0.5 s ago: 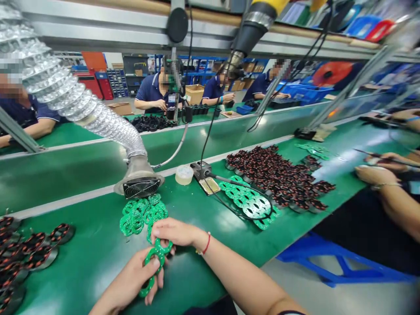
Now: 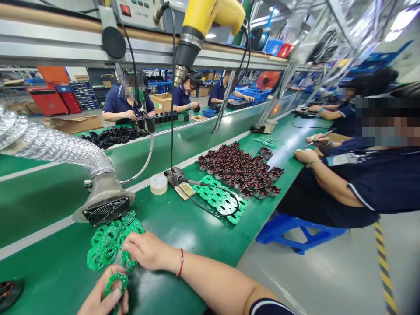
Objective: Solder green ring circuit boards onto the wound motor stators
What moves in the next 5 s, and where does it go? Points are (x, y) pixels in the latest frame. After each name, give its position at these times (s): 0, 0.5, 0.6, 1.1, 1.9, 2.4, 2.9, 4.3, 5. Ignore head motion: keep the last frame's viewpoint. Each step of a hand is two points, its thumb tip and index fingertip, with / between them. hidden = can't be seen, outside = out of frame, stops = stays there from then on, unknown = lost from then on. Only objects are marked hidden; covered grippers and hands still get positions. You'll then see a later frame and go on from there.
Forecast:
bunch of green ring circuit boards: (121, 289) (116, 282) (120, 285) (107, 265) hidden hidden hidden hidden hidden
soldering iron: (194, 182) (194, 182) (194, 182) (194, 182) (194, 182) (197, 182) (199, 182) (187, 273) (198, 277)
copper-wound motor stator: outside outside outside outside outside outside outside outside (111, 305)
right hand: (123, 250)/(124, 255) (116, 272)/(121, 267) (114, 266)/(120, 268) (120, 293)/(129, 280) (161, 211)/(164, 202) unknown

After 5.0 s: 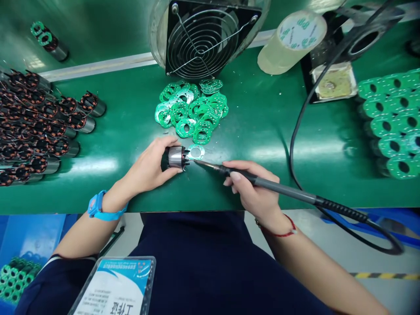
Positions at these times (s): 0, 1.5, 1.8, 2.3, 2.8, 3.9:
soldering iron: (266, 184) (223, 174) (234, 161) (211, 174) (191, 169) (221, 176)
copper-wound motor stator: (176, 157) (174, 159) (178, 160) (180, 165) (180, 158) (192, 161)
green ring circuit board: (196, 152) (195, 154) (195, 152) (199, 164) (184, 155) (197, 158)
left hand: (179, 170)/(181, 142) (180, 170)/(172, 143) (181, 173)/(184, 148) (177, 170)/(183, 162) (181, 164)/(187, 150) (191, 165)/(201, 147)
right hand: (229, 173)/(223, 166) (204, 164)/(205, 147) (204, 150)/(213, 131) (193, 173)/(194, 151) (182, 161)/(176, 145) (202, 163)/(201, 147)

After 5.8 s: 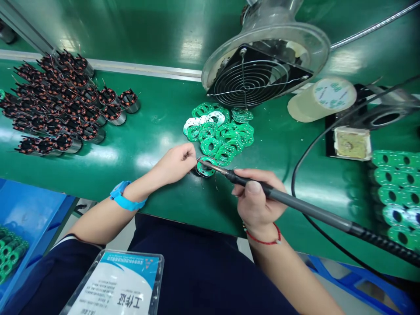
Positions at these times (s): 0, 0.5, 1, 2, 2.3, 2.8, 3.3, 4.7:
soldering iron: (282, 197) (226, 186) (234, 179) (215, 185) (222, 189) (274, 201) (259, 191) (226, 188)
right hand: (248, 182)/(236, 174) (210, 178)/(204, 154) (210, 172)/(220, 149) (202, 178)/(198, 159) (208, 173)/(203, 156) (243, 185)/(231, 174) (233, 176)/(239, 155) (211, 173)/(206, 155)

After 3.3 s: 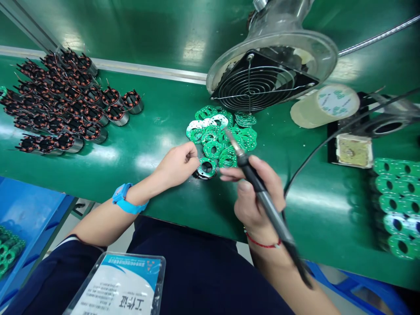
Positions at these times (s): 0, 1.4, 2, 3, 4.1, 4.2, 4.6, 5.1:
soldering iron: (264, 197) (229, 193) (286, 206) (256, 194) (224, 184) (223, 182) (218, 176) (217, 176)
left hand: (193, 161)/(191, 163) (198, 160)/(197, 163) (199, 159)/(196, 163) (196, 158)/(195, 162) (204, 176)/(213, 151) (203, 175)/(207, 152) (203, 173)/(211, 154) (204, 173)/(213, 152)
right hand: (237, 181)/(244, 160) (214, 177)/(210, 159) (250, 189)/(249, 175) (233, 176)/(246, 155) (206, 175)/(214, 155) (206, 172)/(213, 155) (204, 169)/(211, 153) (205, 173)/(216, 151)

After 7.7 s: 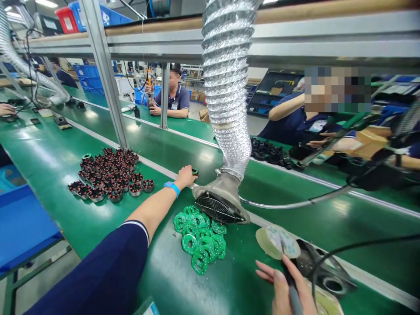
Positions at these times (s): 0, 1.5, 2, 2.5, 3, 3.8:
soldering iron: (293, 290) (203, 291) outside outside outside outside
copper-wound motor stator: (194, 174) (175, 175) stops
green ring circuit board: (195, 171) (175, 173) stops
copper-wound motor stator: (148, 186) (168, 247) (183, 258) stops
left hand: (198, 175)/(194, 169) (167, 258)/(178, 244) (179, 270)/(191, 251) (181, 270)/(195, 255) (181, 267)/(194, 252) (182, 266)/(193, 254)
right hand: (277, 266)/(278, 254) (197, 276)/(196, 259) outside/(220, 306) (220, 314)/(214, 302) (218, 313)/(214, 300) (216, 312)/(221, 295)

